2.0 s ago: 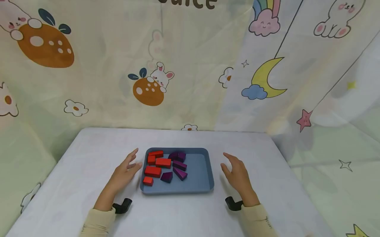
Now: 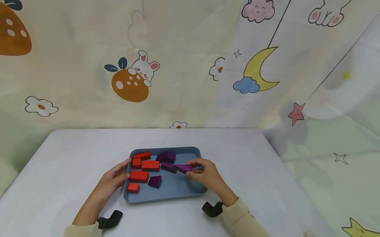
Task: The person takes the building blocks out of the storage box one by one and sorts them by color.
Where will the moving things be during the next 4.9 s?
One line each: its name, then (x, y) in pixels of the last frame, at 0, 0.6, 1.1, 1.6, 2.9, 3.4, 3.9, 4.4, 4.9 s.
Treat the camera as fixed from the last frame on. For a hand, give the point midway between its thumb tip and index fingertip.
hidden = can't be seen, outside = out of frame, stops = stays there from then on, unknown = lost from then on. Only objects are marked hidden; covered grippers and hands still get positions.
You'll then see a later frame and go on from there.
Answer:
long tapered purple block: (183, 169) (210, 152) stops
purple hexagonal block: (170, 157) (170, 157) (170, 157) (170, 157) (170, 156) (173, 155) (189, 148) (207, 147) (222, 147)
right hand: (187, 171) (215, 154) (216, 154) (216, 149) (173, 156) (174, 156) (190, 147) (211, 147) (226, 146)

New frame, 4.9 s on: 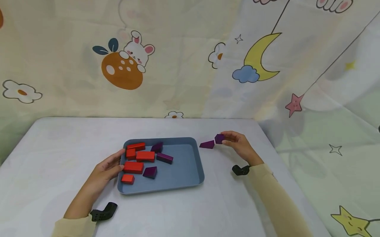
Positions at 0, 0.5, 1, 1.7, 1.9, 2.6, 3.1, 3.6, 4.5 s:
purple trapezoid block: (157, 147) (157, 147) (157, 147) (157, 147) (157, 147) (157, 147) (157, 146) (167, 143) (206, 134)
right hand: (223, 139) (223, 142) (222, 135) (197, 137) (189, 138) (164, 143) (161, 146) (170, 140) (212, 131)

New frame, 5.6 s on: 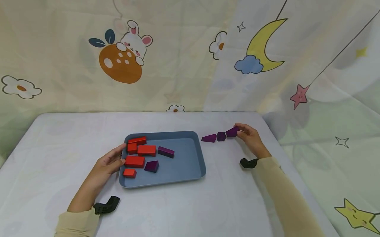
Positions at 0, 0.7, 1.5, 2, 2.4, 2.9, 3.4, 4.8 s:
long purple bar block: (166, 152) (166, 152) (166, 152) (166, 152) (166, 152) (165, 151) (170, 152) (237, 130)
right hand: (238, 128) (239, 125) (215, 127) (191, 140) (178, 149) (172, 153) (175, 153) (243, 129)

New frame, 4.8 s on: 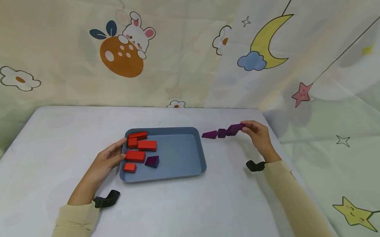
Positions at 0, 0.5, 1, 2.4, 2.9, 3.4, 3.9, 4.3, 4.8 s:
long purple bar block: (238, 127) (248, 125) (244, 131) stops
wide purple trapezoid block: (152, 161) (152, 161) (152, 161) (152, 161) (152, 161) (152, 161) (151, 163) (153, 161) (175, 149)
right hand: (244, 126) (255, 124) (251, 129) (215, 137) (187, 148) (165, 156) (154, 163) (155, 160) (181, 147)

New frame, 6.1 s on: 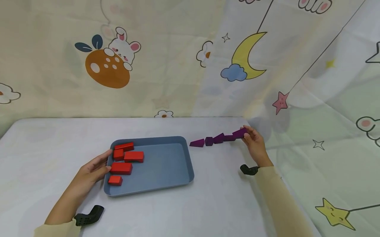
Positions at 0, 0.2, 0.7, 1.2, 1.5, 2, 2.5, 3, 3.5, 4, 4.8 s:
red arch block: (134, 157) (134, 157) (134, 157) (134, 157) (134, 157) (134, 157) (134, 157) (134, 157) (134, 157) (133, 155) (164, 143)
right hand: (245, 129) (250, 128) (248, 131) (248, 129) (240, 128) (214, 132) (185, 135) (159, 139) (143, 147) (137, 157) (169, 143)

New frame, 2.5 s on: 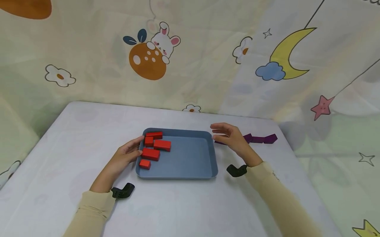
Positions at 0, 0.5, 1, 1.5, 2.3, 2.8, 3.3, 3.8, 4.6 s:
red arch block: (162, 145) (162, 145) (162, 145) (162, 145) (193, 137) (222, 140) (227, 147) (225, 150) hidden
right hand: (213, 131) (188, 132) (173, 138) (167, 146) (198, 137) (227, 142) (233, 147) (231, 150) (204, 145)

